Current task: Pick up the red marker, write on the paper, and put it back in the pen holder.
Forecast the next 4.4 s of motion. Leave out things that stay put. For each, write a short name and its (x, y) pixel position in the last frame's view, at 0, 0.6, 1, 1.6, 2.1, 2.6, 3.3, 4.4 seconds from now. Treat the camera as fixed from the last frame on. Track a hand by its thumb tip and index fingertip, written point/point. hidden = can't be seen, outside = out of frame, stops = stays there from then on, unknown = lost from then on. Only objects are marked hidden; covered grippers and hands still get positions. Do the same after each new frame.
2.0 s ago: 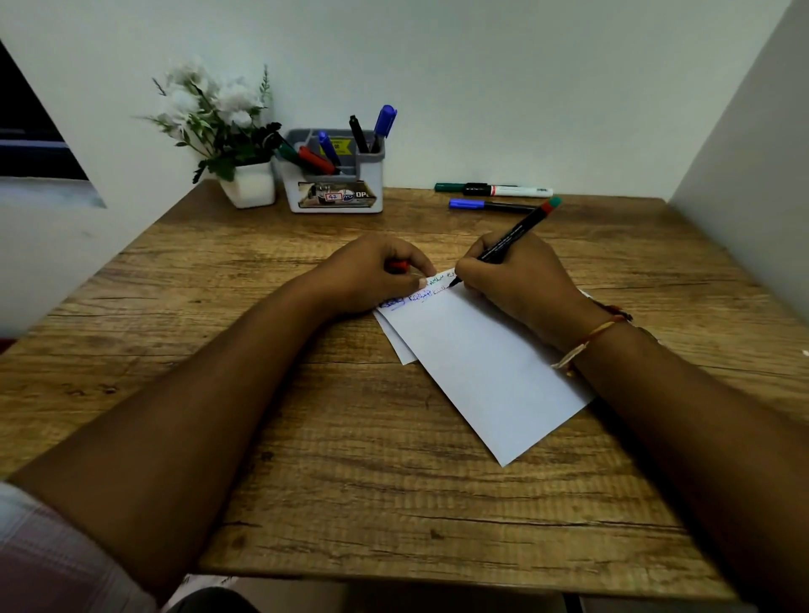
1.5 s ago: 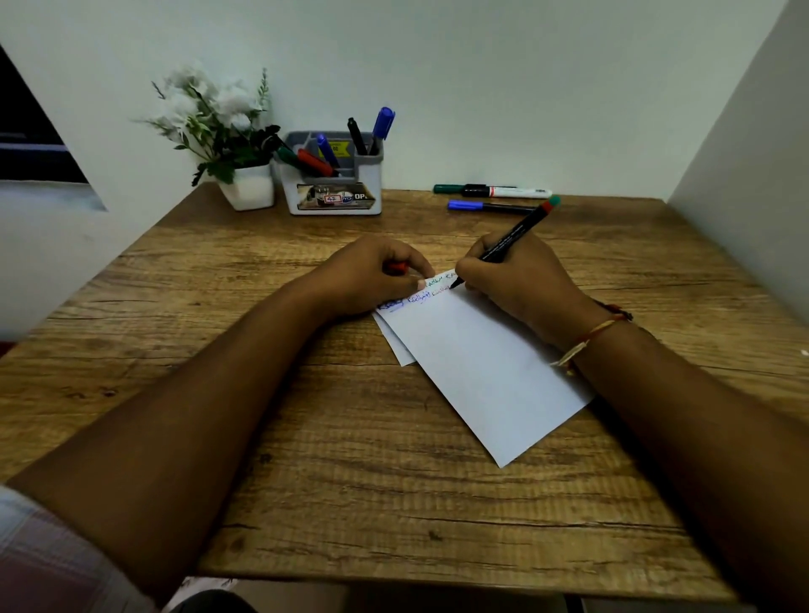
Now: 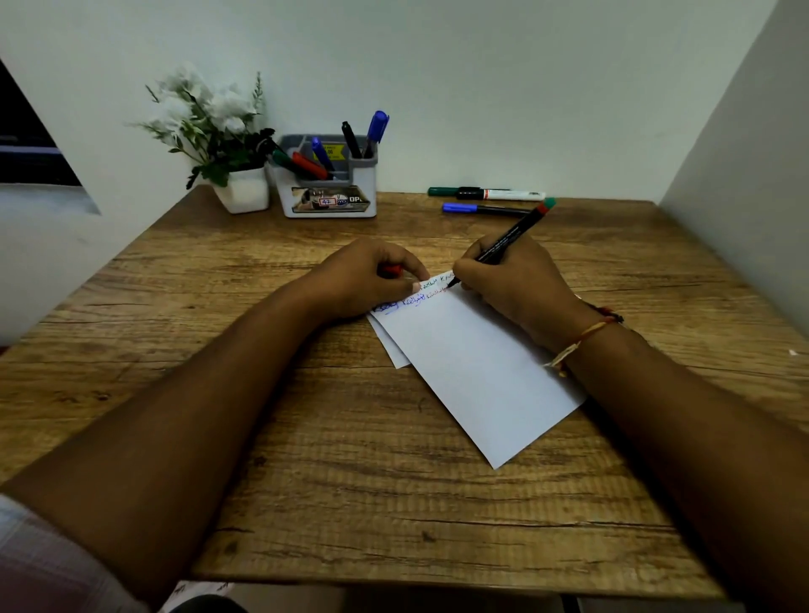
red marker with black barrel: (502, 243) (504, 243) (505, 241) (525, 215) (512, 224) (510, 226) (495, 228) (288, 59)
red marker cap: (392, 269) (391, 269) (392, 270) (391, 235) (403, 241) (408, 239) (435, 246) (243, 24)
left hand: (418, 284)/(431, 275) (419, 282)/(432, 274) (420, 285)/(433, 274) (410, 241)/(405, 235) (426, 251)/(425, 241) (428, 247)/(432, 238) (444, 255)/(454, 245) (270, 47)/outside
right hand: (460, 264)/(459, 271) (459, 263)/(460, 273) (459, 261)/(464, 273) (469, 211)/(472, 223) (479, 202)/(452, 221) (477, 210)/(456, 227) (456, 230)/(453, 238) (456, 236)/(455, 250)

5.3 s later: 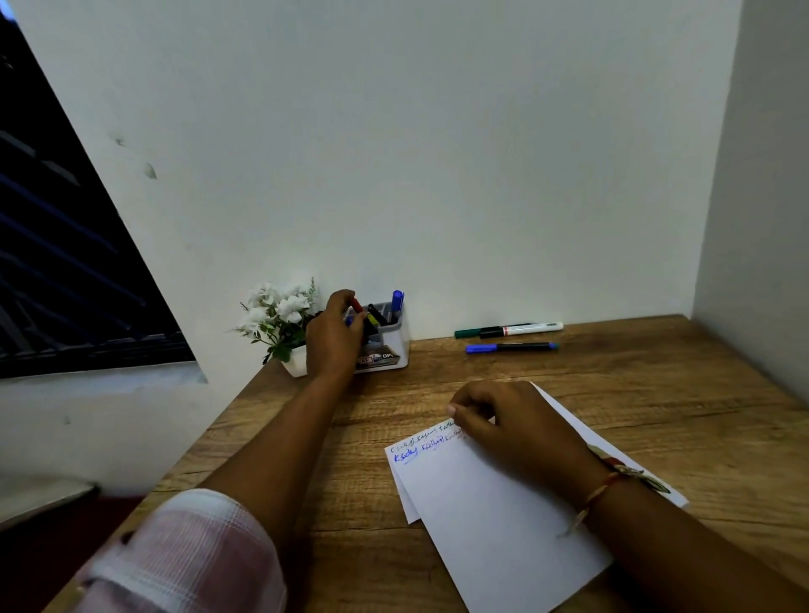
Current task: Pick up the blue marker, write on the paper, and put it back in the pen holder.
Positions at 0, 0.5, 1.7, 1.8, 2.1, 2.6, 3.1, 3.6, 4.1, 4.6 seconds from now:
red marker cap: (356, 306) (358, 322) stops
blue marker with black barrel: (512, 348) (512, 348) (477, 350) (460, 348) (461, 381) (476, 392) (477, 398) (505, 387) (524, 375) (502, 384)
blue marker cap: (482, 349) (482, 349) (449, 353) (430, 350) (430, 384) (452, 393) (445, 397) (431, 382) (406, 377) (429, 417)
left hand: (360, 312)/(353, 294) (397, 369)/(396, 367) (427, 386)/(420, 367) (424, 382)/(407, 348) (423, 384)/(433, 375) (455, 399)/(461, 386) (451, 405)/(456, 388) (434, 381)/(439, 361) (419, 375)/(425, 380) (454, 428)/(456, 416)
right hand: (450, 405)/(450, 411) (454, 404)/(451, 407) (488, 347)/(483, 340) (473, 349)/(470, 342) (473, 389)/(467, 376) (472, 401)/(456, 392) (466, 404)/(450, 397) (496, 389)/(482, 361) (485, 372)/(482, 390) (465, 388)/(465, 412)

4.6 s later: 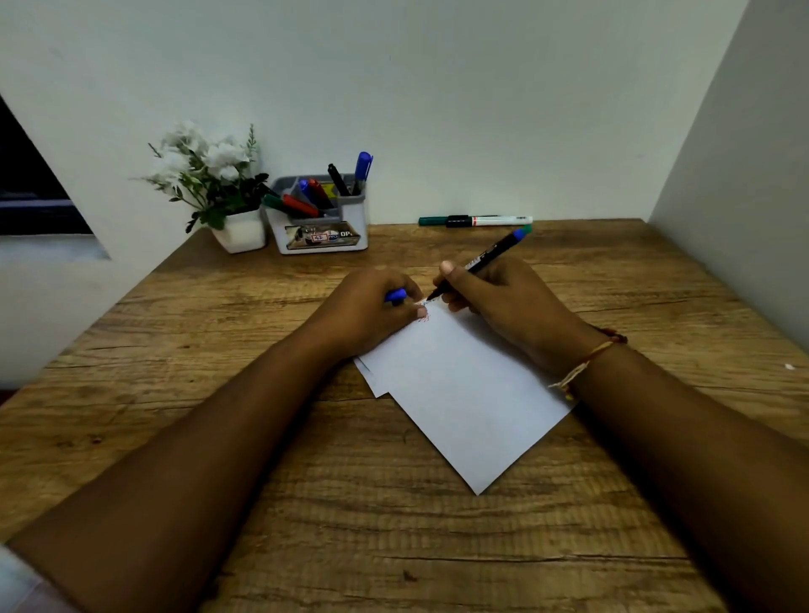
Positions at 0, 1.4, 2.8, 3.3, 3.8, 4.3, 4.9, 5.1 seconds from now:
right hand: (445, 261)/(439, 290) (454, 289)/(452, 298) (455, 288)/(456, 293) (456, 288)/(454, 291) (458, 285)/(457, 290) (456, 288)/(458, 293) (458, 285)/(460, 290) (461, 282)/(462, 289)

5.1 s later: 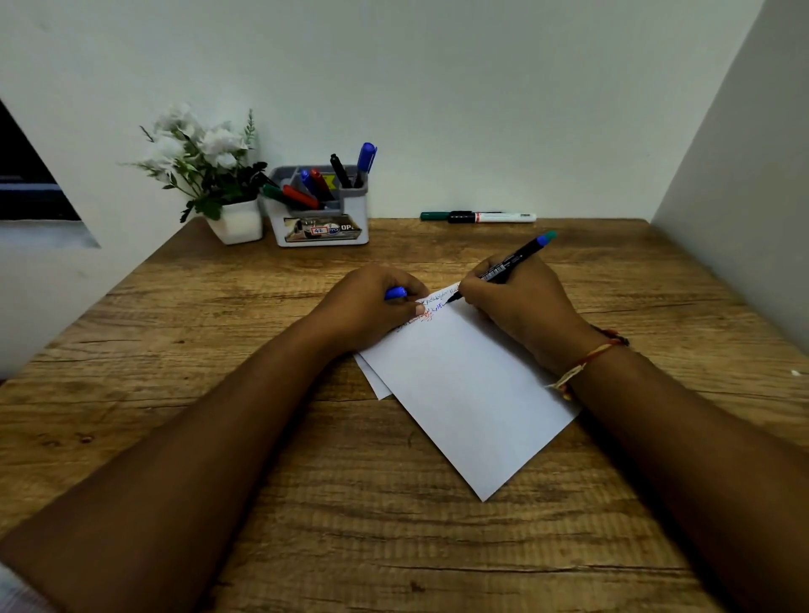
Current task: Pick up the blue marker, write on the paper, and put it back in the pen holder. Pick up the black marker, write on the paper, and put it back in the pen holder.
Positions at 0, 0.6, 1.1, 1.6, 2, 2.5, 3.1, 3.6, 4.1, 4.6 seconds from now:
blue marker with black barrel: (503, 267) (509, 263) (514, 246) (484, 244) (459, 261) (446, 254) (452, 252) (393, 226) (272, 117) (280, 171)
blue marker cap: (396, 293) (395, 293) (388, 283) (362, 248) (370, 247) (396, 237) (406, 236) (348, 201) (245, 82) (263, 158)
left hand: (421, 303)/(431, 287) (422, 304)/(431, 288) (422, 289)/(408, 258) (346, 205)/(366, 219) (356, 206)/(371, 228) (369, 206)/(396, 232) (387, 219)/(400, 231) (341, 197)/(332, 181) (246, 86)/(232, 73) (269, 154)/(270, 156)
right hand: (466, 281)/(467, 288) (471, 277)/(473, 289) (466, 252)/(472, 255) (459, 236)/(450, 235) (442, 252)/(422, 238) (436, 263)/(439, 245) (441, 260)/(441, 249) (438, 267)/(450, 221) (438, 276)/(438, 252) (430, 281)/(431, 262)

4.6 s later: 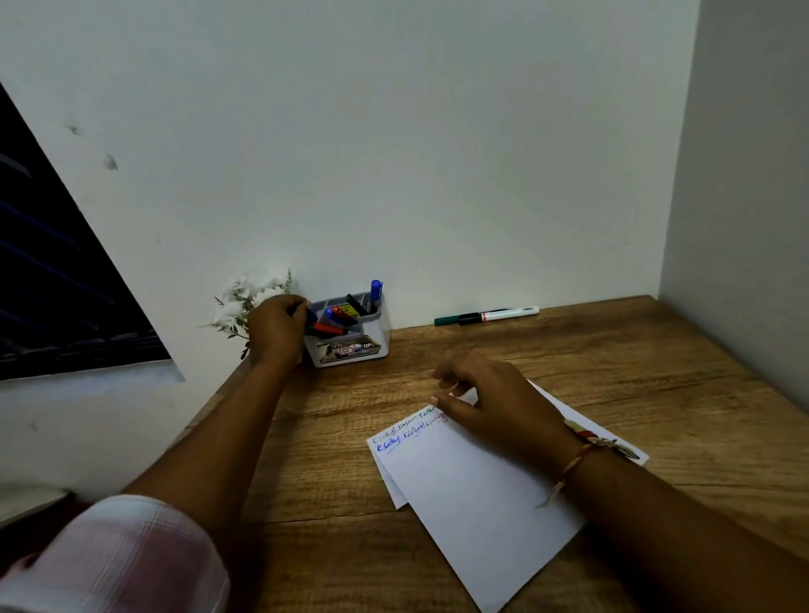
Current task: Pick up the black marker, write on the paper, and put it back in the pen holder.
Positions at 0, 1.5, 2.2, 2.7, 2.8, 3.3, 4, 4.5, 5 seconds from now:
black marker with white barrel: (499, 315) (502, 325) (449, 327) (492, 359) (496, 359) (497, 363) (493, 366) (528, 349) (509, 365)
black marker cap: (470, 319) (475, 333) (406, 324) (439, 372) (445, 375) (446, 381) (441, 382) (409, 371) (431, 399)
left hand: (302, 303)/(303, 302) (405, 362)/(406, 363) (415, 357)/(390, 317) (447, 383)/(451, 358) (459, 391)/(460, 356) (459, 390)/(467, 358) (451, 390)/(463, 367) (426, 369)/(434, 357) (435, 403)/(451, 392)
right hand: (429, 393)/(431, 375) (506, 329)/(514, 316) (470, 339)/(462, 330) (452, 355)/(453, 366) (450, 357)/(457, 382) (461, 360)/(469, 381) (457, 361)/(463, 385) (486, 352)/(470, 367) (475, 385)/(483, 401)

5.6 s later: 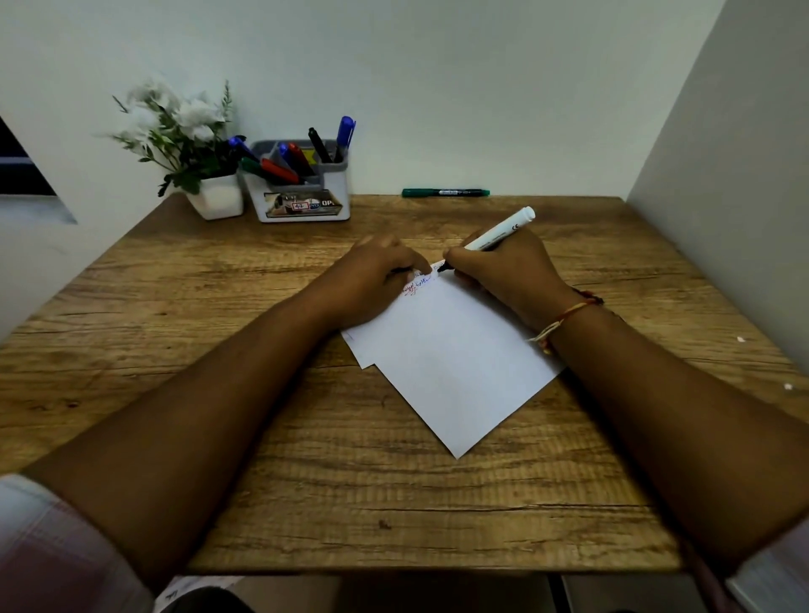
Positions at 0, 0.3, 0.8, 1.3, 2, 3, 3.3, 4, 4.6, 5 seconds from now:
black marker with white barrel: (488, 238) (484, 240) (485, 242) (491, 239) (490, 238) (496, 236) (496, 237) (499, 235) (499, 233) (509, 227)
left hand: (410, 272)/(432, 266) (408, 270)/(433, 267) (408, 271)/(430, 266) (408, 273)/(430, 267) (408, 274)/(430, 268) (410, 275)/(430, 268) (410, 274)/(431, 267) (410, 273)/(431, 268) (410, 273)/(432, 266) (409, 274)/(423, 244)
right hand: (449, 254)/(459, 264) (445, 259)/(451, 264) (447, 259)/(454, 271) (453, 254)/(460, 269) (455, 254)/(463, 269) (460, 248)/(468, 267) (462, 247)/(468, 267) (462, 248)/(473, 267) (461, 247)/(473, 265) (470, 237)/(471, 256)

